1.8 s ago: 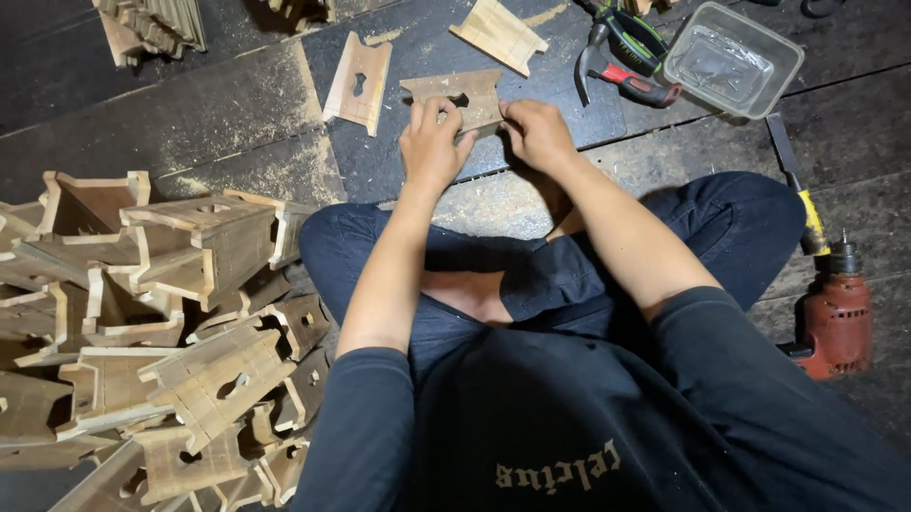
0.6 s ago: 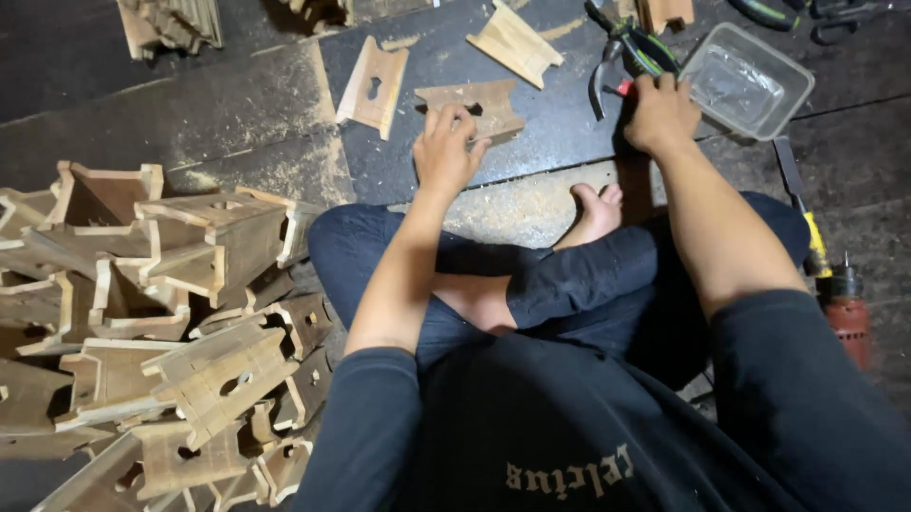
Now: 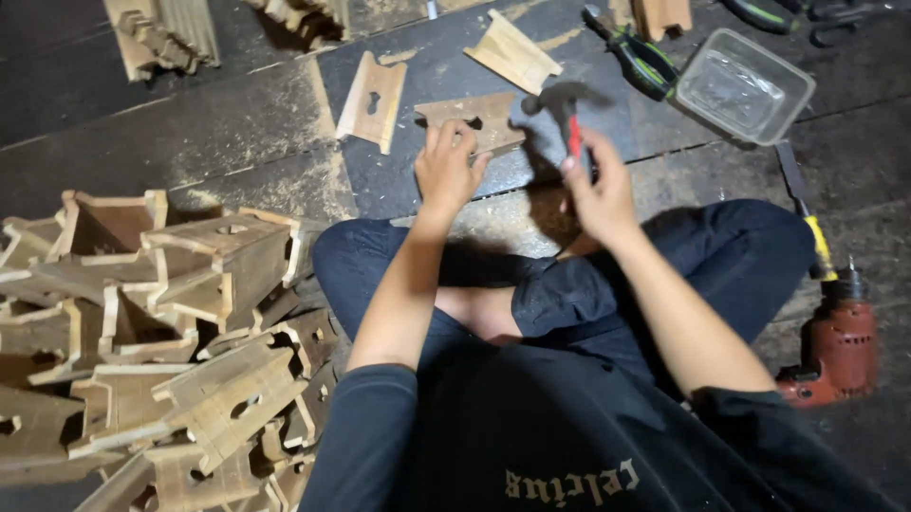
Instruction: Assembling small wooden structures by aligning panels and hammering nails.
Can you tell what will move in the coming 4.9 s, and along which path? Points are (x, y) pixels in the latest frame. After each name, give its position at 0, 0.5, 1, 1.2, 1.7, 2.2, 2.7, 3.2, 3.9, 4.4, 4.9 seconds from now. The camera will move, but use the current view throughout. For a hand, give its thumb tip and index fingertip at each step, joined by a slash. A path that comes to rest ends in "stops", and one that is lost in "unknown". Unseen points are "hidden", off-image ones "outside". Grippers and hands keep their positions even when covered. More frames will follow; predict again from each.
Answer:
claw hammer with red and black handle: (572, 128) (535, 149) (557, 143) (531, 149) (553, 135) (547, 140) (544, 145) (584, 153) stops
wooden panel assembly with keyhole cutout: (471, 124) (471, 124) (470, 134) (471, 120) (467, 116) (467, 121) (462, 116) (468, 147) (488, 119) (479, 117) (480, 120)
left hand: (487, 156)/(471, 151) (487, 159)/(473, 152) (486, 161)/(473, 154) (487, 157)/(473, 154) (484, 155)/(471, 151) (484, 156)/(471, 151) (468, 149)/(460, 139) (437, 159)/(423, 150) (458, 169)/(445, 159) (457, 167)/(446, 157) (463, 167)/(447, 166)
right hand: (570, 159)/(575, 131) (540, 173)/(546, 143) (550, 171)/(557, 137) (537, 179)/(542, 151) (542, 174)/(548, 147) (538, 175)/(542, 145) (545, 174)/(545, 150) (652, 116)/(654, 108) (688, 98)/(702, 86) (688, 102)/(704, 85) (688, 97)/(692, 92)

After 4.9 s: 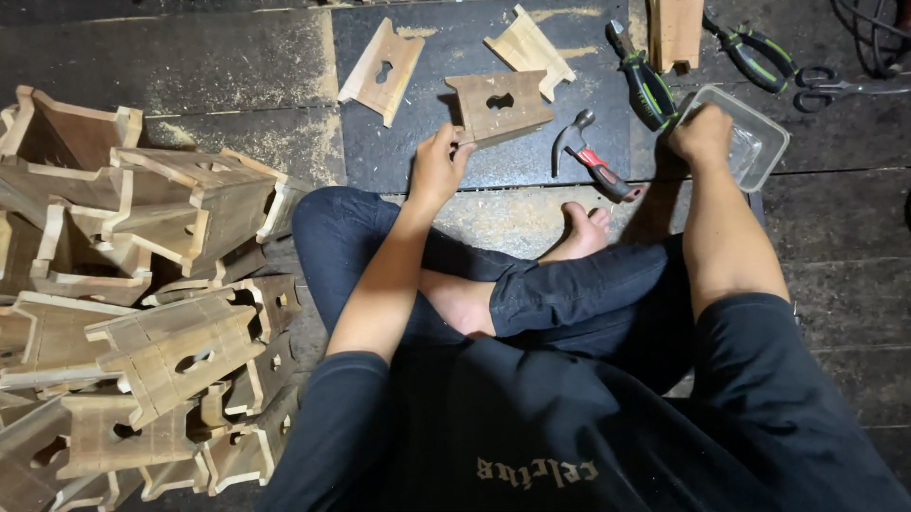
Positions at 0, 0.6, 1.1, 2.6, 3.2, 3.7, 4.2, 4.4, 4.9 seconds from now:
claw hammer with red and black handle: (588, 158) (588, 158) (588, 158) (588, 158) (584, 141) (520, 141) (551, 109) (522, 137) (524, 143)
small metal nail: hidden (736, 83) (475, 140) hidden hidden hidden hidden hidden hidden
left hand: (473, 150)/(458, 145) (467, 149)/(456, 137) (473, 156)/(460, 148) (475, 156)/(461, 147) (481, 153)/(461, 151) (484, 155)/(469, 156) (474, 161)/(462, 152) (481, 161)/(465, 163) (480, 160)/(463, 160)
right hand: (686, 127)/(689, 124) (723, 83)/(728, 74) (485, 133)/(483, 121) (505, 139)/(499, 101) (595, 154)/(588, 150) (529, 163)/(522, 163) (546, 132)/(537, 125) (532, 148)/(520, 144) (524, 156)/(515, 155)

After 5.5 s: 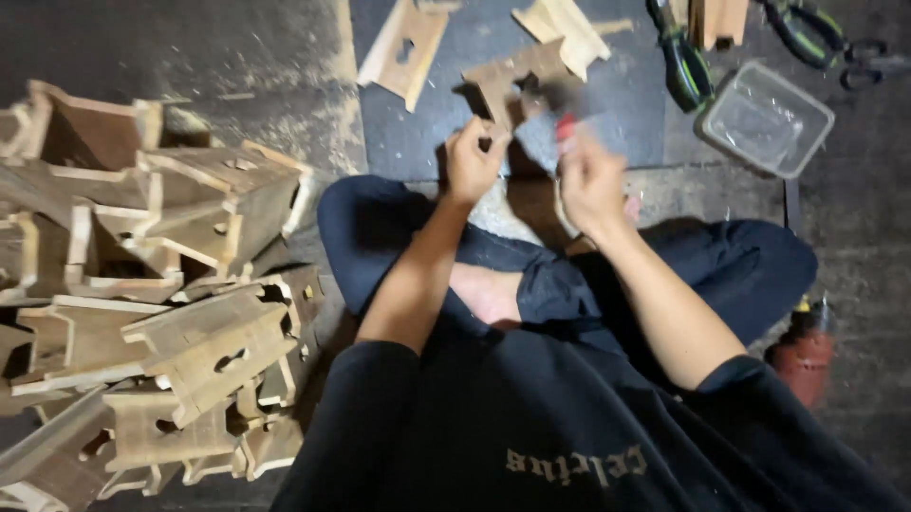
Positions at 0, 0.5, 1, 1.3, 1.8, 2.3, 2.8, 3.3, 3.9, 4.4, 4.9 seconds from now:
claw hammer with red and black handle: (565, 124) (568, 108) (561, 123) (572, 135) (614, 147) stops
wooden panel assembly with keyhole cutout: (517, 84) (514, 77) (517, 84) (518, 66) (518, 77) (522, 77) (525, 83) (526, 89) (528, 87) (523, 89) (516, 81)
small metal nail: hidden hidden hidden hidden hidden hidden hidden (781, 47) (544, 110) hidden hidden
left hand: (512, 132)/(491, 135) (512, 131)/(495, 125) (507, 129)/(496, 129) (507, 123)/(493, 117) (497, 119)/(481, 120) (500, 116)/(479, 108) (502, 119)/(480, 108) (501, 126)/(485, 115) (509, 124)/(490, 115) (508, 123)/(488, 108) (512, 115)/(487, 78)
right hand: (564, 138)/(552, 141) (574, 131)/(558, 147) (573, 139)/(558, 150) (590, 152)/(591, 130) (720, 110)/(731, 98) (715, 109)/(713, 102) (716, 111)/(724, 96) (774, 53)/(774, 48) (552, 114)/(544, 98) (542, 112)/(532, 108) (545, 118)/(535, 86)

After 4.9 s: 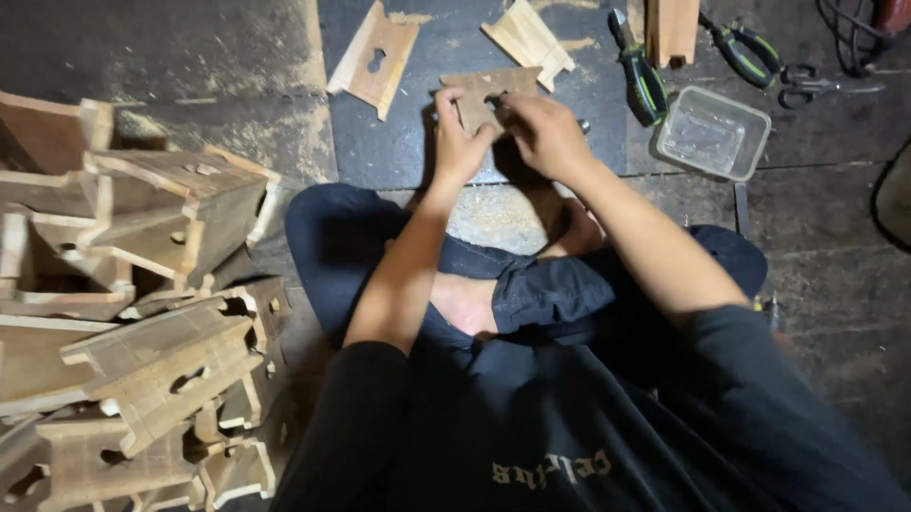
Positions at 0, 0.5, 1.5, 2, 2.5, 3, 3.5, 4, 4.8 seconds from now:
claw hammer with red and black handle: (584, 128) (593, 142) (609, 138) (554, 153) (570, 150) (579, 170) (594, 194) (617, 178) (617, 178)
wooden panel assembly with keyhole cutout: (491, 101) (499, 105) (496, 105) (500, 100) (495, 110) (505, 122) (401, 107) (445, 162) (402, 218)
plain pale notched wooden panel: (528, 40) (528, 40) (528, 40) (528, 40) (528, 40) (528, 40) (528, 40) (528, 40) (478, 75)
left hand: (487, 133)/(463, 97) (494, 126)/(472, 94) (492, 132)/(471, 103) (494, 128)/(474, 96) (489, 139)/(474, 109) (485, 137)/(468, 100) (394, 127)/(335, 86) (472, 187)/(412, 131) (437, 274)/(381, 207)
right hand: (521, 135)/(511, 105) (587, 161)/(589, 148) (574, 178)/(583, 146) (551, 184)/(552, 156) (570, 194)/(571, 160) (573, 190)/(574, 159) (591, 194)/(610, 167) (452, 215)/(461, 206) (487, 85)/(504, 52)

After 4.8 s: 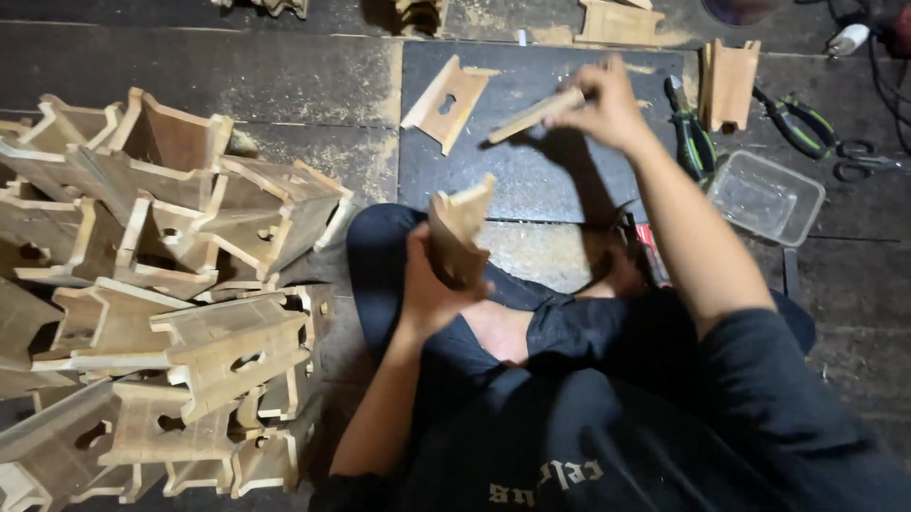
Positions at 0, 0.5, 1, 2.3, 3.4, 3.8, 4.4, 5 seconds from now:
wooden panel assembly with keyhole cutout: (461, 235) (575, 111) (561, 138) (557, 136) (564, 138) stops
plain pale notched wooden panel: (538, 115) (580, 167) (575, 173) (566, 168) (590, 170) stops
left hand: (489, 289)/(442, 224) (558, 165)/(565, 69) (554, 174)/(557, 95) (519, 171)/(506, 162) (568, 171)/(564, 161) stops
right hand: (545, 125)/(563, 97) (576, 180)/(579, 167) (586, 173)/(602, 143) (607, 167)/(605, 160) (611, 173)/(610, 159) (753, 152)/(763, 152) (727, 180)/(726, 173) (754, 162)/(750, 150)

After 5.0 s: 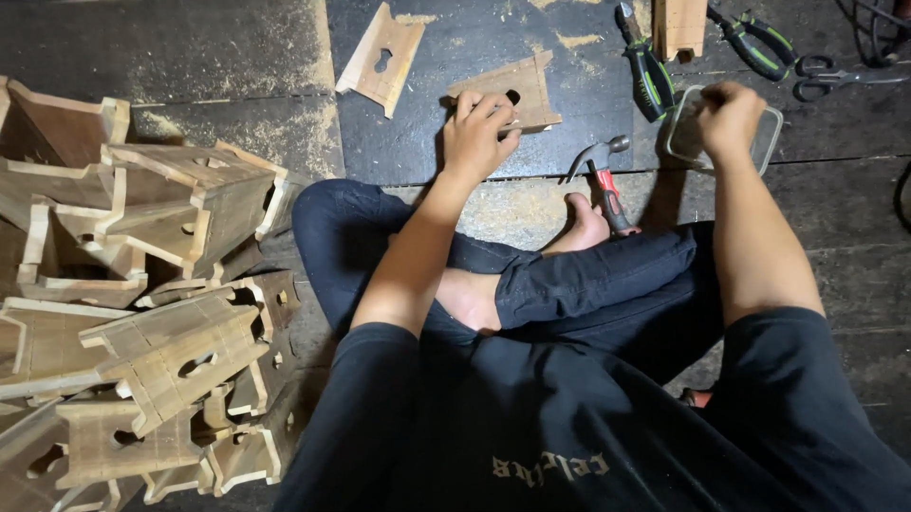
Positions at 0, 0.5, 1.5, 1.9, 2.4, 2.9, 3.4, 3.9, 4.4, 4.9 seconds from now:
small metal nail: hidden (588, 107) (566, 116) hidden hidden hidden hidden hidden hidden hidden
small metal nail: hidden hidden hidden hidden hidden hidden hidden (570, 117) (541, 119) (534, 123)
right hand: (712, 105)/(707, 93) (601, 105)/(603, 98) (574, 116)/(591, 101) (703, 112)/(697, 106) (686, 142)/(688, 138) (715, 129)/(707, 122) (722, 114)/(721, 119) (577, 108)/(583, 102) (543, 124)/(550, 119) (539, 122)/(544, 120)

